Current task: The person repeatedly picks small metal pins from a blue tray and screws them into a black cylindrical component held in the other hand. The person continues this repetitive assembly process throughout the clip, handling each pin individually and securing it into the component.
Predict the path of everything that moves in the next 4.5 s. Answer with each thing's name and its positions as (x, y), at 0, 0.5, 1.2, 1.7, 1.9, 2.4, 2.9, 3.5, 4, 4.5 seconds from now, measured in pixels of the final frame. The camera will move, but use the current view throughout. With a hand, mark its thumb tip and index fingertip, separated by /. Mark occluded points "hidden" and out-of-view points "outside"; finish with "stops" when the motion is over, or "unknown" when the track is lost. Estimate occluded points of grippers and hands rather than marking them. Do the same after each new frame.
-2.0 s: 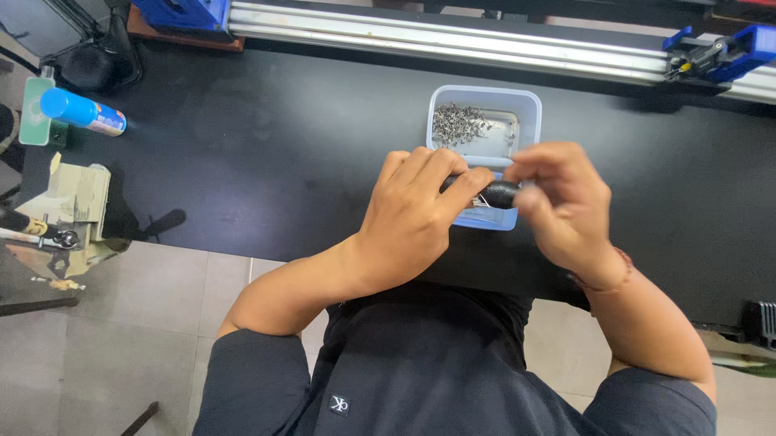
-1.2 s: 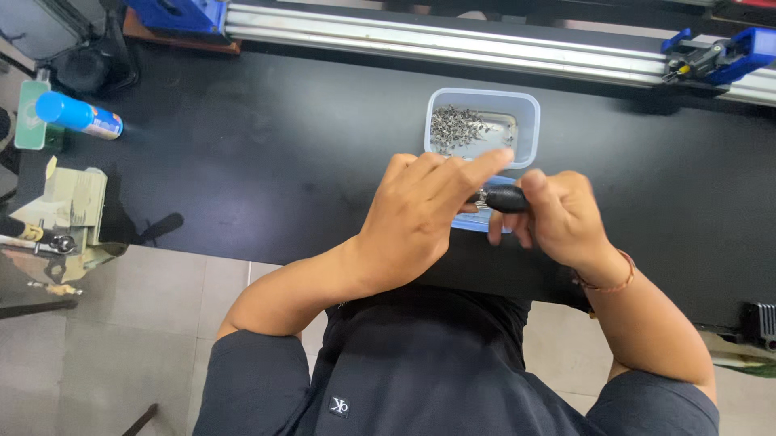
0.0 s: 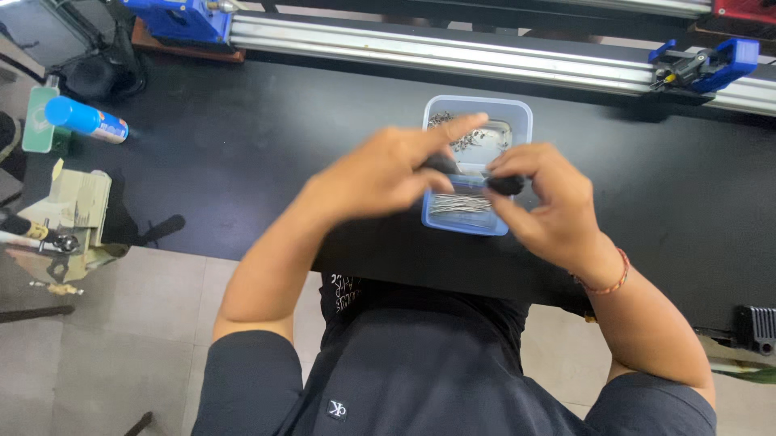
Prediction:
black handle with metal rod: (439, 163) (417, 175) (438, 226) (442, 225) (441, 201) (446, 194) (455, 193) (455, 193) (438, 182) (439, 184)
black oval winding knob: (506, 184) hidden hidden hidden (534, 214) (505, 200) (505, 198) (496, 198) stops
thin metal pin: hidden hidden (464, 230) (471, 214) (462, 182) hidden hidden (472, 197) (466, 202) (467, 203)
left hand: (444, 190)/(480, 121) (432, 195)/(448, 144) (459, 251)/(468, 222) (459, 244)/(473, 225) (452, 216)/(469, 191) (452, 201)/(464, 183) (458, 199)/(471, 179) (466, 206)/(476, 178) (463, 194)/(476, 176) (439, 186)/(474, 182)
right hand: (486, 188)/(498, 176) (477, 208)/(476, 210) (483, 218)/(473, 231) (488, 212)/(480, 217) (497, 207)/(501, 181) (511, 211)/(514, 185) (512, 209)/(510, 190) (499, 222)/(491, 181) (503, 190)/(488, 171) (493, 228)/(509, 178)

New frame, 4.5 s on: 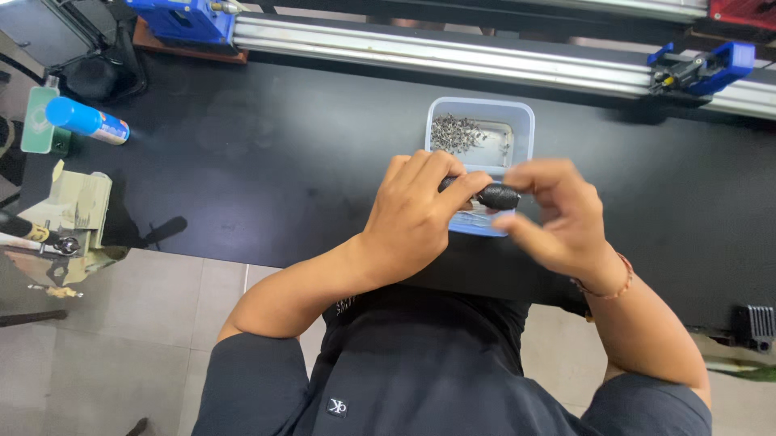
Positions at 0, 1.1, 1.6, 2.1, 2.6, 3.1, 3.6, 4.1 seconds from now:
black handle with metal rod: (447, 184) (447, 188) (428, 184) (411, 181) (428, 210) (457, 220) (463, 192) (462, 189)
black oval winding knob: (498, 196) (500, 200) (540, 175) (532, 194) (524, 213) (528, 213) (532, 212) (520, 192)
thin metal pin: hidden hidden hidden hidden (476, 205) (481, 220) (474, 189) (472, 187)
left hand: (447, 186)/(482, 182) (472, 198)/(490, 184) (411, 131)/(446, 79) (430, 202)/(437, 153) (445, 226)/(462, 202) (471, 238)/(480, 219) (467, 202)/(481, 180) (464, 195)/(477, 176)
right hand: (500, 227)/(515, 178) (488, 217)/(502, 184) (522, 175)/(544, 167) (481, 204)/(481, 207) (493, 205)/(496, 203) (505, 210)/(491, 217) (510, 229)/(513, 216) (523, 202)/(533, 187)

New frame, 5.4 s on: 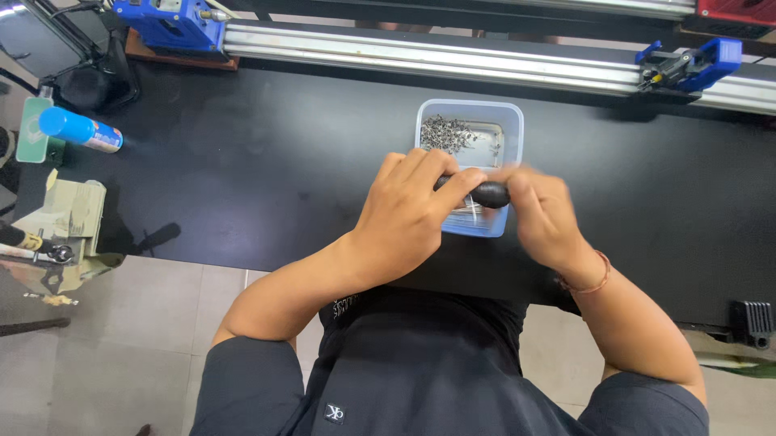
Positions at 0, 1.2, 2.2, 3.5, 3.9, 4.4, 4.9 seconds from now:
black handle with metal rod: (443, 183) (460, 194) (412, 138) (441, 222) (447, 195) (451, 198) (462, 198)
black oval winding knob: (490, 194) (491, 197) (518, 182) hidden (505, 201) (481, 199) (495, 199)
thin metal pin: hidden hidden hidden (465, 217) (457, 190) (463, 180) (472, 201)
left hand: (461, 191)/(476, 175) (463, 193)/(483, 170) (416, 147)/(437, 92) (457, 238)/(470, 218) (450, 200)/(461, 180) (451, 205)/(465, 184) (466, 200)/(486, 170)
right hand: (513, 173)/(476, 193) (490, 211)/(498, 177) (496, 184)/(507, 183) (488, 198)/(474, 204) (500, 211)/(497, 187) (487, 210)/(482, 195) (513, 171)/(491, 235)

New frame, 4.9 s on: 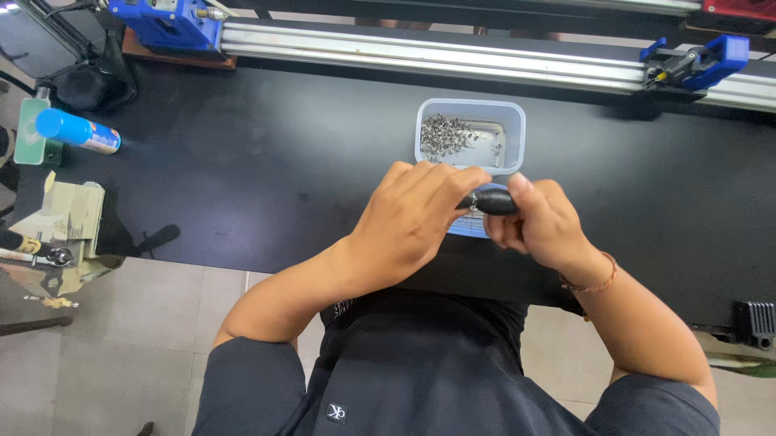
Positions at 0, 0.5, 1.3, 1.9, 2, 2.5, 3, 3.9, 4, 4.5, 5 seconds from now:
black handle with metal rod: (463, 201) (461, 199) (437, 187) (453, 196) (450, 193) (402, 153) (409, 189) (440, 225) (440, 223) (446, 193) (447, 196)
black oval winding knob: (496, 201) (494, 202) (490, 201) (489, 199) (486, 199) hidden hidden hidden hidden (510, 196) (479, 197)
thin metal pin: hidden hidden hidden hidden hidden hidden hidden (464, 222) (465, 220) (461, 207) (458, 195)
left hand: (466, 203)/(488, 173) (462, 193)/(489, 159) (461, 199)/(476, 181) (459, 195)/(473, 164) (449, 186)/(471, 148) (417, 172)/(422, 116) (425, 208)/(435, 159) (453, 245)/(466, 223) (458, 238)/(471, 221) (446, 199)/(461, 179) (449, 203)/(463, 182)
right hand: (515, 173)/(492, 237) (511, 179)/(499, 240) (503, 191)/(492, 201) (474, 213)/(490, 185) (476, 208)/(488, 180) (461, 206)/(464, 200) (472, 207)/(472, 210) (481, 207)/(470, 216) (478, 210)/(470, 216) (507, 210)/(504, 173) (486, 211)/(481, 190)

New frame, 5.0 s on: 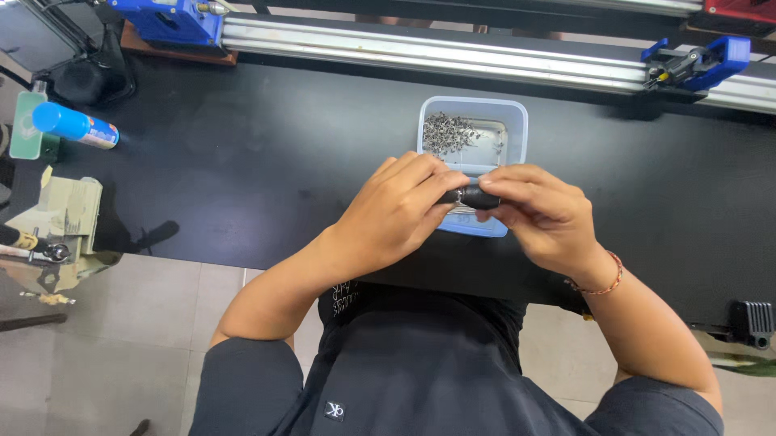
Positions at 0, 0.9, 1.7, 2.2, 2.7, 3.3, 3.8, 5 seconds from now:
black handle with metal rod: (450, 195) (452, 189) (437, 185) (442, 189) (448, 195) (451, 203) (405, 190) (415, 223)
black oval winding knob: (481, 196) (487, 190) (491, 196) (495, 199) (497, 200) (508, 210) (525, 208) hidden
thin metal pin: (461, 194) (462, 194) (465, 205) (470, 205) (473, 199) (469, 205) (483, 206) hidden
left hand: (452, 201)/(466, 180) (457, 190)/(470, 162) (459, 192)/(480, 175) (465, 198)/(487, 178) (474, 213)/(471, 137) (467, 219)/(479, 162) (429, 208)/(430, 144) (434, 235)/(447, 214)
right hand: (488, 210)/(484, 189) (484, 203)/(490, 169) (506, 167)/(494, 237) (515, 175)/(494, 233) (494, 213)/(504, 188) (471, 213)/(477, 194) (478, 207)/(493, 194) (479, 198)/(479, 198)

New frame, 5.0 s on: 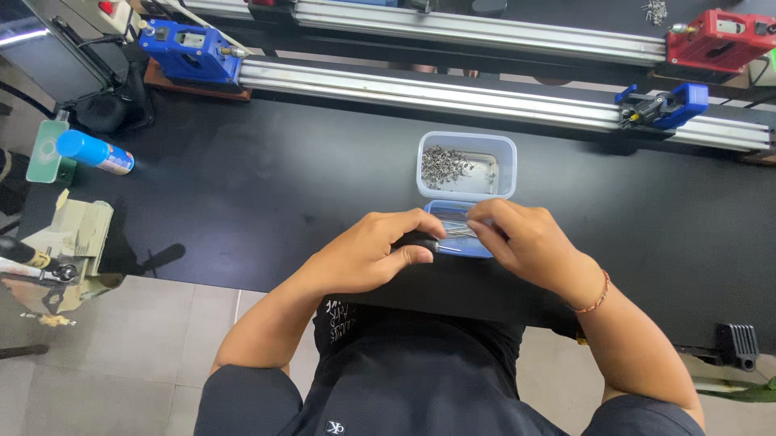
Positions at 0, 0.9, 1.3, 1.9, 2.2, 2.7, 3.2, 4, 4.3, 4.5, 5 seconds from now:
black handle with metal rod: (417, 242) (439, 247) (439, 226) (447, 224) (454, 227) (452, 219) (446, 209) (459, 218) (449, 209) (467, 222) (463, 221)
black oval winding knob: hidden (514, 244) (501, 236) (493, 227) (483, 230) (489, 223) (491, 219) (500, 224) (494, 222) (499, 224) (492, 224)
thin metal pin: (458, 219) (463, 236) (463, 233) (464, 229) (465, 227) (474, 233) (477, 227) (478, 228) (473, 227) (478, 223) (471, 225)
left hand: (435, 253)/(446, 234) (456, 260)/(466, 242) (447, 237)/(459, 217) (450, 229)/(461, 209) (460, 230)/(467, 213) (462, 232)/(472, 200) (464, 219)/(480, 202) (472, 221)/(496, 201) (469, 220)/(480, 207) (470, 217)/(496, 193) (462, 213)/(486, 187)
right hand: (475, 222)/(475, 222) (479, 235)/(480, 222) (490, 247)/(494, 229) (501, 231)/(503, 219) (484, 244)/(486, 224) (490, 250)/(483, 206) (508, 195)/(485, 250) (517, 192)/(506, 259) (504, 221)/(503, 203) (517, 196)/(502, 254) (489, 235)/(500, 206)

